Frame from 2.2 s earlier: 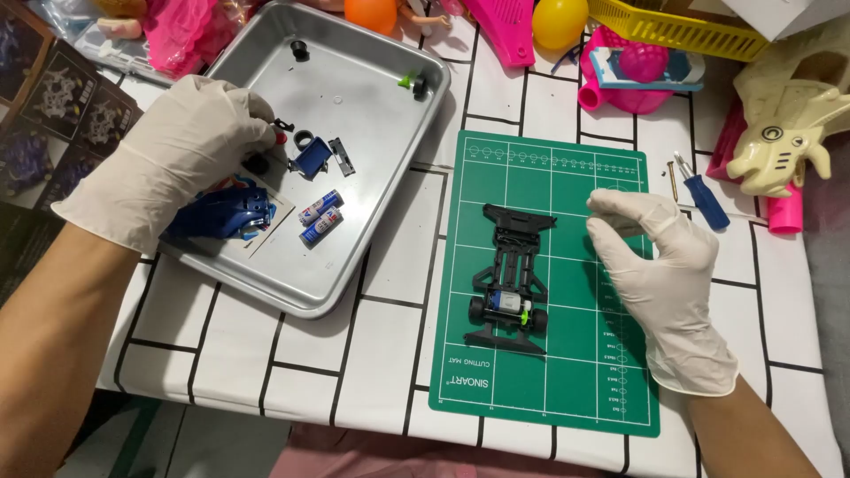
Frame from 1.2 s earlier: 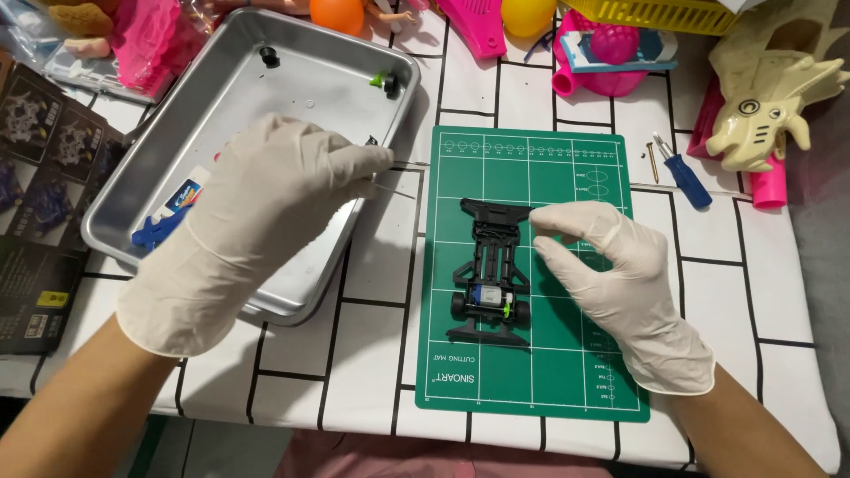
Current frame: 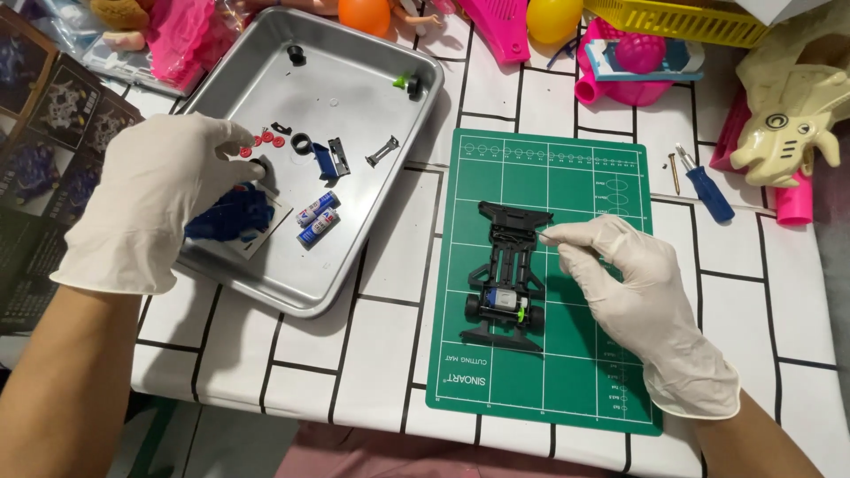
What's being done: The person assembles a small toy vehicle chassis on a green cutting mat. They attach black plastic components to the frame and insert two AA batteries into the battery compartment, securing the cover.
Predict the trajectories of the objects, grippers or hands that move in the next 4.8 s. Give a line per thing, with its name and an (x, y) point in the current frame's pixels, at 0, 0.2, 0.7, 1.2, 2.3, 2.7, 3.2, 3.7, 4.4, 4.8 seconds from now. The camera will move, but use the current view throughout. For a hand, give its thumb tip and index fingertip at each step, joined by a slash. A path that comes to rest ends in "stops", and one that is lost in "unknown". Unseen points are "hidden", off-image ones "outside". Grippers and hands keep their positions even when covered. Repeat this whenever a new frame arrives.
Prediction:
thin metal axle: (537, 235) (543, 234) (540, 237) (535, 244) (532, 253) hidden hidden hidden hidden hidden
black wheel hub: (258, 167) (251, 162) (366, 192) (523, 232) (521, 243) (523, 251) (523, 246) (522, 260) (522, 253) (527, 265)
left hand: (260, 171)/(244, 145) (268, 173)/(263, 165) (423, 191)/(438, 165) (515, 236)/(531, 214) (521, 252)/(532, 226) (524, 261)/(532, 234) (517, 259)/(526, 233) (523, 262)/(532, 246) (516, 268)/(521, 242) (517, 282)/(528, 252)
right hand: (564, 251)/(549, 237) (565, 247)/(554, 241) (558, 248)/(549, 238) (558, 257)/(543, 244) (548, 261)/(529, 272) (551, 260)/(533, 280) (566, 257)/(549, 250) (548, 263)/(531, 283) (564, 264)/(541, 254) (540, 268)/(525, 291)

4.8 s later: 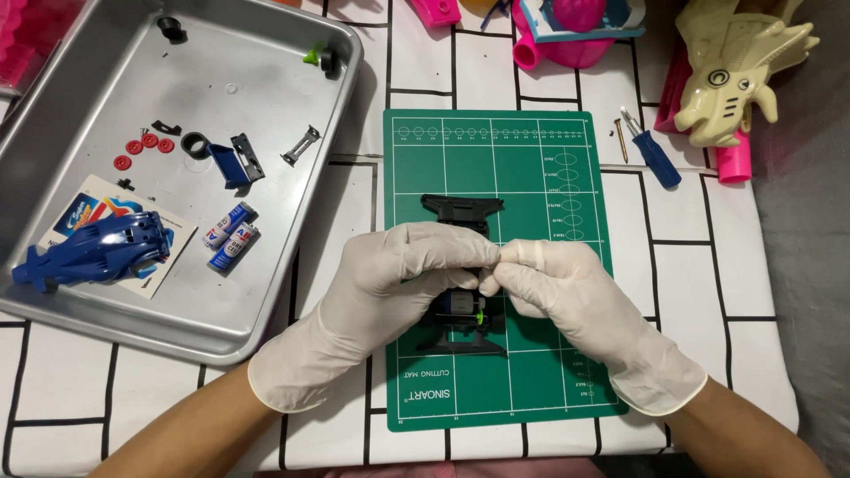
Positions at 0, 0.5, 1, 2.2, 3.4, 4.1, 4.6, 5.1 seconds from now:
black wheel hub: (483, 274) (477, 268) (476, 279) (485, 278) (516, 224) (513, 237) (500, 261) (493, 269)
black rubber tire: (328, 61) (328, 61) (328, 61) (328, 61) hidden (423, 168) (479, 254) (483, 270)
left hand: (475, 292)/(484, 261) (477, 293)/(477, 250) (480, 303)/(483, 272) (485, 300)/(495, 257) (320, 66)/(319, 68) (416, 185)/(431, 143) (472, 270)/(491, 229) (478, 287)/(491, 245)
right hand: (498, 268)/(484, 294) (504, 275)/(492, 261) (495, 287)/(485, 278) (504, 272)/(500, 262) (529, 232)/(527, 222) (525, 243)/(524, 233) (513, 265)/(509, 254) (508, 273)/(509, 263)

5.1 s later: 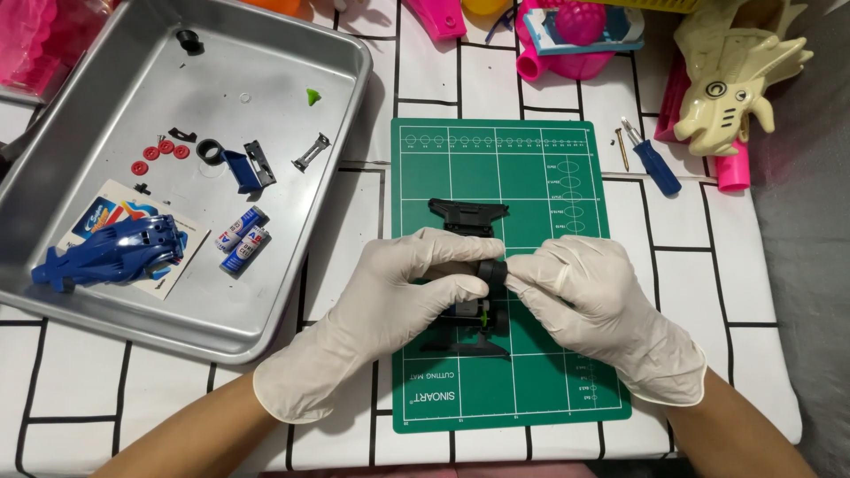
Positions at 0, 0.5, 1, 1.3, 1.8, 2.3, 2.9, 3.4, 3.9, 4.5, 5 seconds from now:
black wheel hub: (495, 272) (494, 277) (493, 279) (495, 281) (491, 280) (492, 288) (495, 289) (490, 280) (491, 289) (490, 283) (490, 271)
black rubber tire: (486, 272) (486, 277) (485, 279) (486, 281) (483, 281) (486, 288) (487, 289) (484, 280) (485, 289) (485, 283) (485, 272)
left hand: (481, 289)/(494, 249) (482, 294)/(486, 252) (479, 293)/(485, 255) (481, 298)/(486, 260) (477, 296)/(483, 252) (481, 307)/(487, 264) (486, 304)/(492, 264) (480, 296)/(480, 255) (480, 302)/(487, 263) (484, 304)/(484, 258) (473, 284)/(481, 247)

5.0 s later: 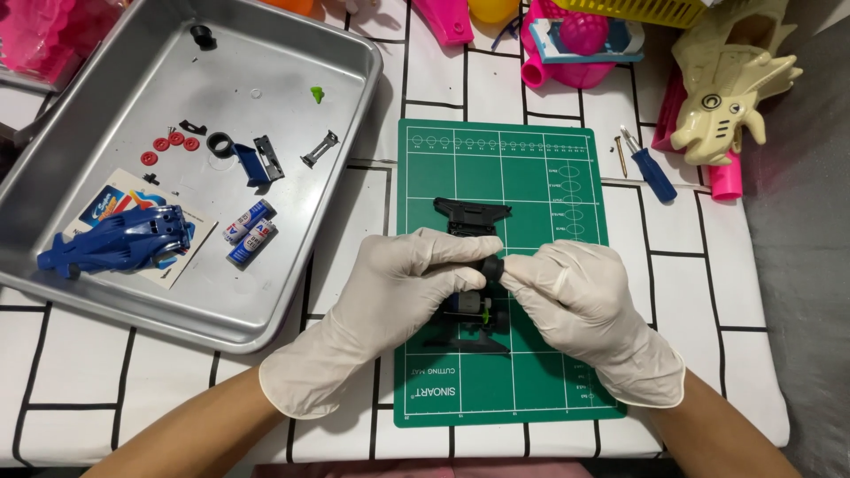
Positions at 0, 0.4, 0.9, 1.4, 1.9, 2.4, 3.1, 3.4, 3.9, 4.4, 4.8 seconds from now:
thin metal axle: hidden hidden hidden hidden (494, 250) (489, 278) (491, 272) (501, 271) (499, 269) (501, 263) (499, 248)
black wheel hub: (495, 268) (499, 275) (492, 293) (495, 306) (479, 240) (481, 266) (481, 253) (486, 262) (484, 262) (484, 265) (479, 247)
black rubber tire: (491, 268) (497, 275) (491, 293) (495, 306) (479, 240) (481, 266) (481, 253) (486, 262) (484, 262) (484, 265) (479, 247)
left hand: (479, 280)/(488, 244) (481, 292)/(493, 250) (484, 312)/(491, 272) (491, 321)/(493, 292) (474, 257)/(480, 227) (481, 279)/(482, 245) (481, 265)/(487, 227) (485, 269)/(492, 241) (488, 267)/(496, 238) (485, 274)/(497, 245) (487, 260)/(494, 221)
right hand: (506, 274)/(505, 266) (511, 278)/(515, 272) (508, 289)/(503, 284) (509, 301)/(505, 291) (513, 264)/(504, 249) (505, 273)/(489, 277) (507, 263)/(489, 264) (516, 262)/(496, 269) (510, 262)/(495, 273) (515, 261)/(498, 270) (512, 252)/(505, 249)

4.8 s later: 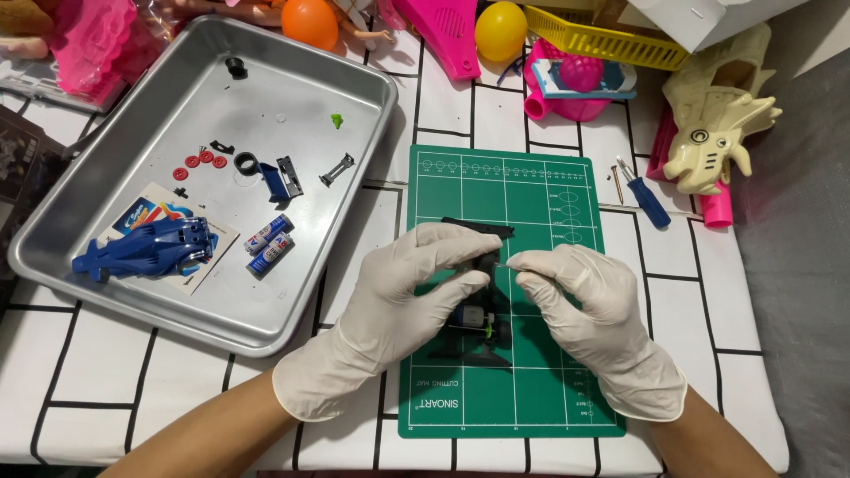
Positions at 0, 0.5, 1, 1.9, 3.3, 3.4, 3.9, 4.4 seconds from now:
black wheel hub: (485, 263) (482, 260) (482, 261) (534, 240) (545, 240) stops
black rubber tire: (485, 263) (482, 260) (482, 261) (534, 240) (545, 240) stops
flat black plastic cover piece: (290, 177) (290, 177) (290, 177) (290, 177) (311, 169) (331, 173) (454, 239) (520, 277)
left hand: (492, 275)/(499, 238) (484, 272)/(488, 236) (485, 278)/(493, 240) (465, 246)/(477, 217) (293, 170)/(294, 163) (313, 177)/(319, 168) (438, 234)/(442, 224) (502, 276)/(503, 274)
right hand: (515, 269)/(509, 266) (525, 261)/(510, 261) (526, 273)/(522, 260) (545, 239)/(547, 228) (582, 225)/(590, 186) (597, 208)/(603, 181) (539, 258)/(540, 253) (515, 278)/(529, 270)

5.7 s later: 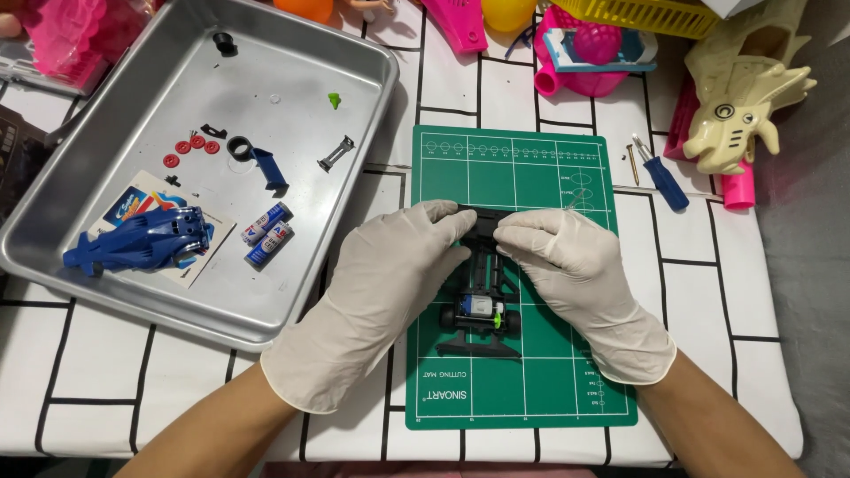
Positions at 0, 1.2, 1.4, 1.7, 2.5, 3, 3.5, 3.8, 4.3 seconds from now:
left hand: (466, 252)/(471, 222) (447, 247)/(467, 225) (453, 246)/(466, 228) (455, 243)/(464, 228) (456, 243)/(476, 219) (454, 236)/(475, 210) (456, 231)/(463, 192) (460, 236)/(457, 193) (460, 243)/(469, 192)
right hand: (500, 246)/(497, 236) (512, 236)/(495, 236) (509, 237)/(494, 239) (511, 237)/(492, 235) (537, 252)/(496, 236) (568, 248)/(535, 235) (562, 236)/(557, 208) (560, 228)/(551, 213) (555, 247)/(539, 229)

